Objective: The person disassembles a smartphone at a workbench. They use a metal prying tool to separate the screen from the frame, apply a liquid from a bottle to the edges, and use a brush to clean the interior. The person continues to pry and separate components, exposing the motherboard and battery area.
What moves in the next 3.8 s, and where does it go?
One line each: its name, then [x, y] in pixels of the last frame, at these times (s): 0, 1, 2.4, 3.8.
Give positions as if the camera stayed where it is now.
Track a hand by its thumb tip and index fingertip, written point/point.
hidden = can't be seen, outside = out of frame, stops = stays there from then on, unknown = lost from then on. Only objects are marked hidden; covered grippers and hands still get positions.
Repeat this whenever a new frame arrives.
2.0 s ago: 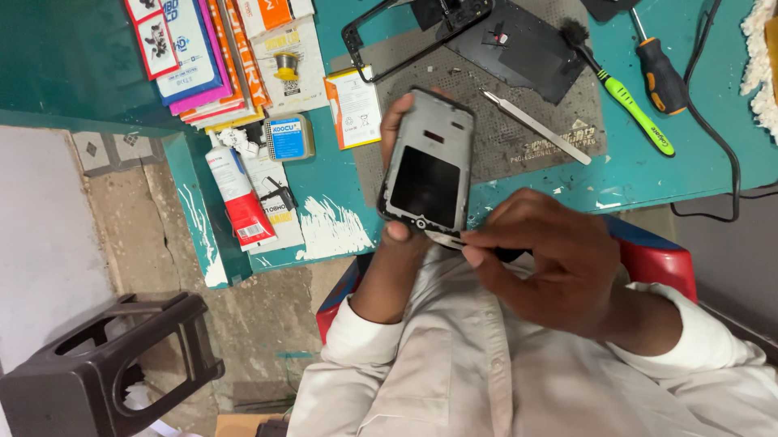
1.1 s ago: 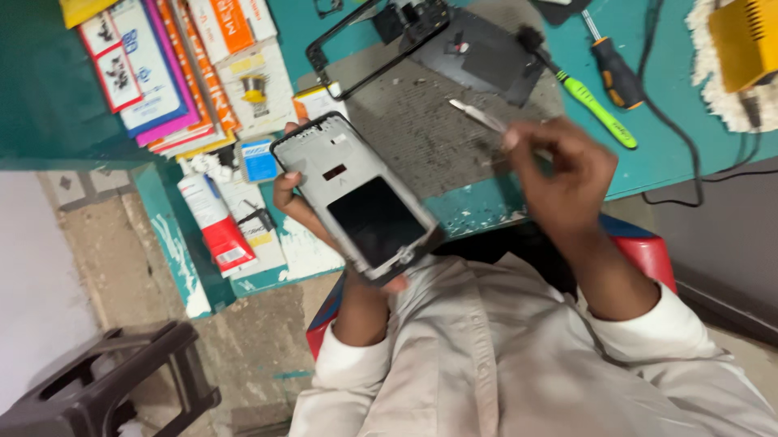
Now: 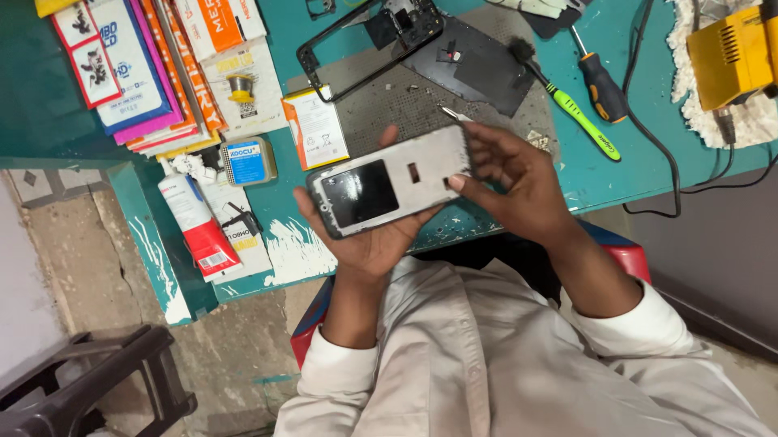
opened smartphone chassis: [391, 181] [405, 155] [420, 169] [434, 180]
silver metal tweezers: [459, 118] [459, 118] [547, 111] [543, 113]
left hand: [291, 190]/[393, 132] [389, 157]/[418, 126] [402, 156]/[408, 143] [435, 165]/[429, 149]
right hand: [456, 180]/[462, 124] [474, 160]/[478, 145] [534, 113]/[527, 85] [492, 138]/[549, 70]

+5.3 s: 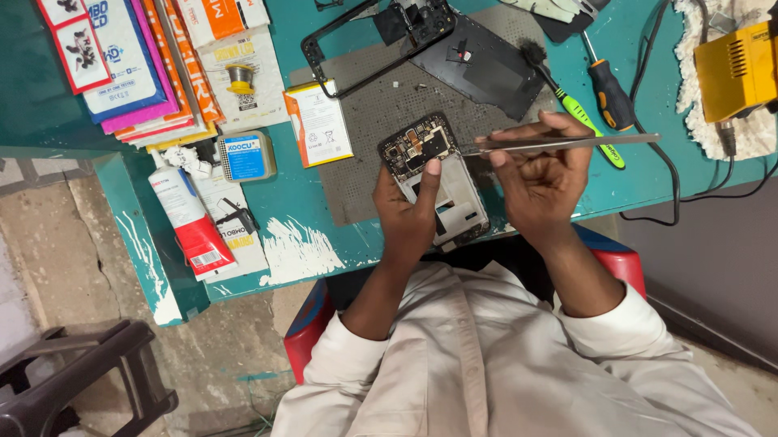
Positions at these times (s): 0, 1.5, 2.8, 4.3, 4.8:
opened smartphone chassis: [434, 181] [433, 177] [431, 179] [402, 155] [403, 148]
silver metal tweezers: [562, 143] [529, 105] [472, 151] [490, 127] [486, 128]
left hand: [433, 163]/[427, 149] [432, 158]/[423, 141] [426, 158]/[420, 147] [430, 231]/[421, 212] [442, 216]/[435, 205]
right hand: [497, 153]/[545, 115] [492, 121]/[512, 93] [446, 158]/[460, 156] [496, 137]/[506, 126] [495, 137]/[502, 128]

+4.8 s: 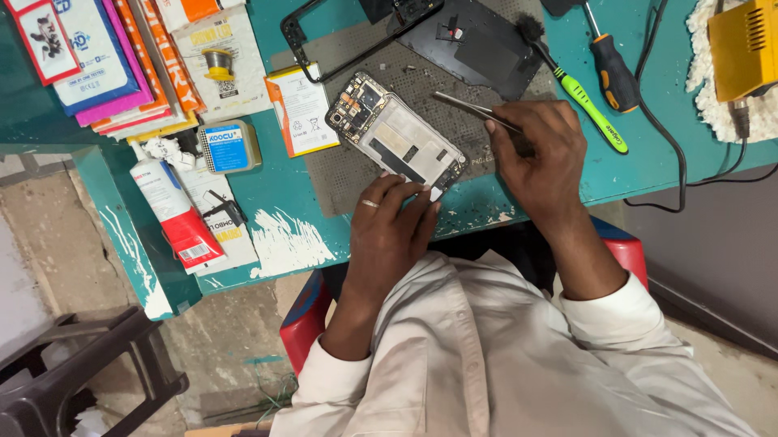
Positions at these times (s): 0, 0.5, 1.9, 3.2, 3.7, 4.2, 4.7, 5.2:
opened smartphone chassis: [395, 135] [396, 130] [397, 128] [398, 128] [399, 127] [397, 128] [424, 127] [397, 125]
silver metal tweezers: [481, 113] [592, 98] [512, 165] [526, 165] [535, 106] [533, 123] [530, 134] [521, 110]
left hand: [436, 206]/[428, 195] [440, 201]/[432, 187] [447, 198]/[433, 179] [445, 201]/[434, 183] [446, 198]/[435, 180] [440, 204]/[428, 183] [422, 227]/[364, 161] [345, 133]/[407, 88]
right hand: [491, 122]/[498, 112] [575, 116]/[585, 97] [498, 166]/[523, 154] [492, 170]/[522, 138] [510, 124]/[524, 91] [526, 138]/[532, 103] [480, 159]/[514, 150] [510, 131]/[514, 123]

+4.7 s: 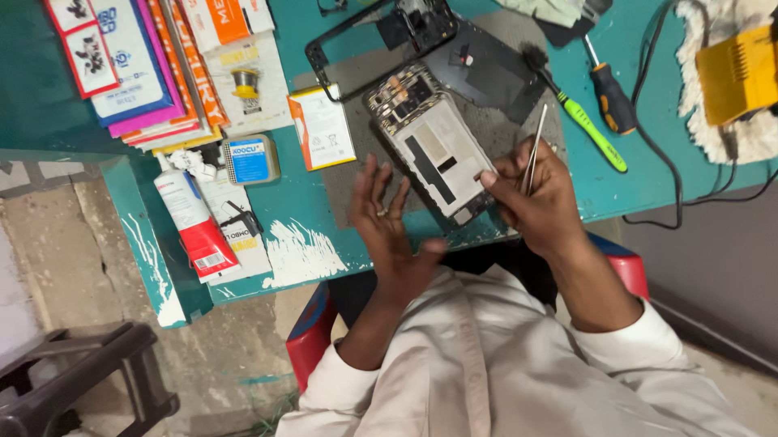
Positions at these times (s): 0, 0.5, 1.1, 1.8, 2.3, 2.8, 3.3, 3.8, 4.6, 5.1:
opened smartphone chassis: [433, 144] [408, 142] [343, 86] [337, 104] [342, 105] [356, 109] [397, 114] [400, 115] [376, 109] [380, 112]
silver metal tweezers: [534, 152] [524, 130] [627, 106] [627, 210] [631, 230] [636, 234] [631, 125] [581, 97] [626, 142] [612, 274]
left hand: [435, 237]/[379, 174] [358, 148]/[418, 107] [272, 120]/[367, 46] [273, 152]/[379, 71] [275, 159]/[389, 83] [296, 167]/[408, 87] [332, 135]/[462, 97] [332, 125]/[451, 95] [299, 123]/[386, 69] [302, 129]/[391, 69]
right hand: [487, 175]/[518, 167] [514, 149]/[517, 142] [604, 114]/[653, 87] [553, 201]/[638, 195] [544, 216]/[630, 210] [539, 222]/[619, 215] [545, 165]/[588, 125] [536, 143]/[557, 87] [573, 164]/[600, 138] [524, 246]/[571, 236]

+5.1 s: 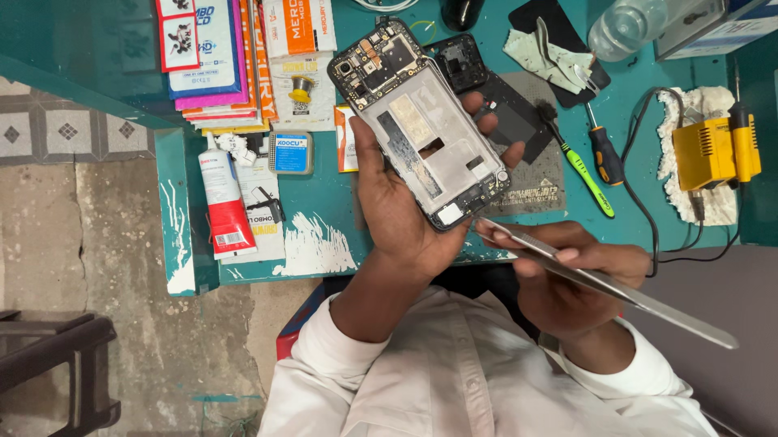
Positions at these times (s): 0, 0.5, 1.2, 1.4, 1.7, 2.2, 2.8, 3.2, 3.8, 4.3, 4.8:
opened smartphone chassis: [419, 124] [394, 123] [388, 132] [384, 131] [383, 136] [384, 137] [396, 128] [411, 125] [419, 130] [423, 136] [426, 139]
silver metal tweezers: [602, 283] [582, 285] [577, 287] [571, 308] [572, 304] [575, 297] [579, 257] [572, 275] [635, 226] [638, 232] [629, 235]
left hand: [349, 127]/[436, 90] [331, 152]/[417, 103] [340, 197]/[417, 121] [334, 204]/[416, 121] [334, 209]/[413, 122] [336, 208]/[415, 124] [347, 185]/[430, 118] [361, 174]/[439, 116] [353, 147]/[445, 111] [356, 145]/[442, 109] [361, 143]/[442, 109]
right hand: [527, 254]/[570, 247] [500, 258]/[544, 246] [484, 261]/[504, 243] [479, 268]/[501, 250] [487, 268]/[512, 256] [501, 266]/[518, 253] [502, 244]/[523, 227] [497, 251]/[509, 234] [559, 222]/[604, 204] [555, 214]/[595, 212] [547, 221]/[582, 209]

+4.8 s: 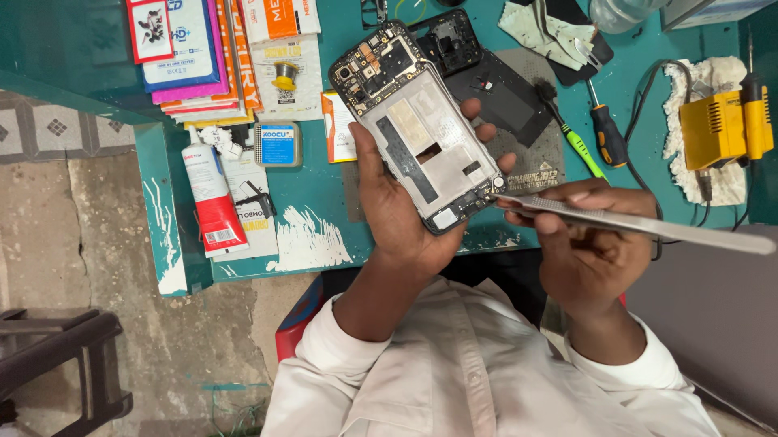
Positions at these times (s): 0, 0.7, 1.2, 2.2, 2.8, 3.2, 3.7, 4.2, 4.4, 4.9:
opened smartphone chassis: [418, 126] [430, 134] [430, 134] [410, 123] [405, 119] [315, 129] [354, 134] [378, 134] [370, 142] [365, 164]
silver metal tweezers: [632, 222] [574, 281] [542, 285] [520, 238] [521, 242] [481, 186] [488, 124] [483, 131] [482, 132] [509, 167]
small black phone component: hidden [469, 212] [464, 209] hidden [462, 220] [456, 165] [429, 154] hidden hidden hidden
left hand: [350, 133]/[434, 94] [363, 129]/[451, 103] [368, 127]/[459, 109] [355, 130]/[431, 94] [352, 127]/[428, 90] [263, 154]/[321, 96] [302, 152]/[367, 103] [322, 156]/[400, 111] [323, 161]/[387, 114] [423, 196]/[359, 114]
right hand: [546, 210]/[583, 195] [508, 255]/[540, 248] [493, 255]/[522, 257] [496, 205]/[490, 189] [482, 221]/[493, 213] [484, 192]/[476, 168] [495, 145]/[498, 120] [489, 151]/[496, 130] [508, 144]/[512, 137] [506, 150]/[520, 117]

